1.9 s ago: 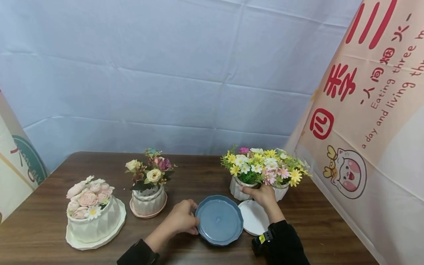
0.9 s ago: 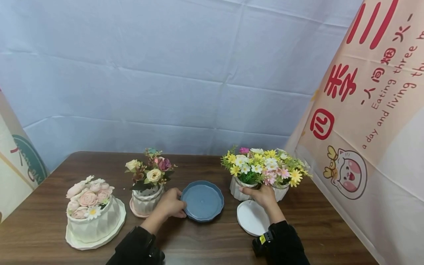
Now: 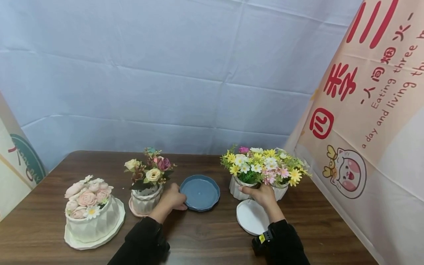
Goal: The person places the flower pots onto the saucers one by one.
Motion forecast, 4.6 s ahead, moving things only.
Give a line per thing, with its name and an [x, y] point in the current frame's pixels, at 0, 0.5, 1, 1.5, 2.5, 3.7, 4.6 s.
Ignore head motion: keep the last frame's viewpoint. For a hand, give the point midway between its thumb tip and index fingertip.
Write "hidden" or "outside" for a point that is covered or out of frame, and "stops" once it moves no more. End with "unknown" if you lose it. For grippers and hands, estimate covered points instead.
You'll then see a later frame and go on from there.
blue saucer: [199, 193] [200, 193] [200, 193] [200, 193] [199, 193] [198, 201] [198, 202]
white pot with mixed daisies and a magenta flower: [245, 175] [245, 175] [245, 175] [244, 170] [229, 171] [203, 177] [201, 177]
right hand: [256, 180] [253, 178] [253, 178] [253, 173] [234, 174] [209, 179] [209, 181]

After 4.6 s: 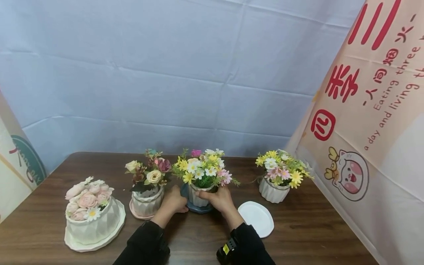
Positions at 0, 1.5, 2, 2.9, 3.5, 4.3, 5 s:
left hand: [186, 194] [184, 195] [191, 202] [187, 227] [186, 232] [202, 228] [215, 225]
right hand: [210, 182] [211, 189] [211, 195] [214, 221] [216, 229] [229, 225] [249, 216]

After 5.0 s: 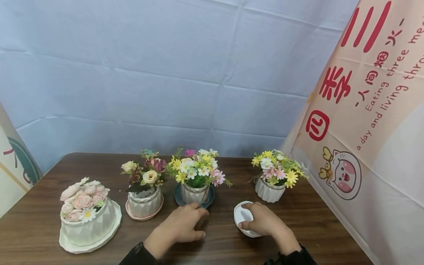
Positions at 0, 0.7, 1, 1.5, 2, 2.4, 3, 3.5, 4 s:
left hand: [212, 225] [227, 226] [231, 227] [235, 225] [238, 221] stops
right hand: [245, 216] [263, 206] [269, 201] [278, 196] [286, 190] [284, 185] [278, 178] stops

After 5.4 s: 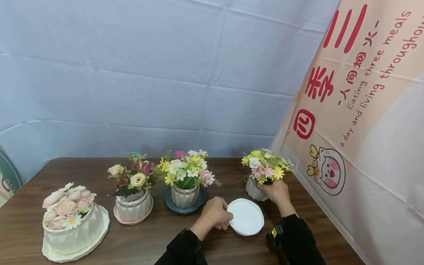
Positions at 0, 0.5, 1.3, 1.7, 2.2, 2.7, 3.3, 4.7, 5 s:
white pot with yellow, white and pink daisies: [264, 175] [264, 175] [263, 175] [263, 175] [263, 175] [263, 175] [264, 175] [260, 173] [254, 174]
small white saucer: [245, 217] [241, 214] [231, 199] stops
left hand: [233, 215] [231, 212] [222, 201] [221, 203] stops
right hand: [268, 178] [268, 179] [268, 179] [268, 179] [268, 179] [267, 178] [268, 177] [266, 174] [259, 176]

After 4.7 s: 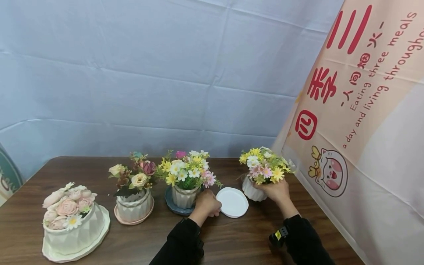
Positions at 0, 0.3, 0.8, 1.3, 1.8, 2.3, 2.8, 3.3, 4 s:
white pot with yellow, white and pink daisies: [262, 174] [255, 174] [244, 179] [238, 182] stops
right hand: [267, 175] [260, 177] [249, 182] [243, 184] [240, 187] [240, 189] [240, 189] [240, 189] [243, 191]

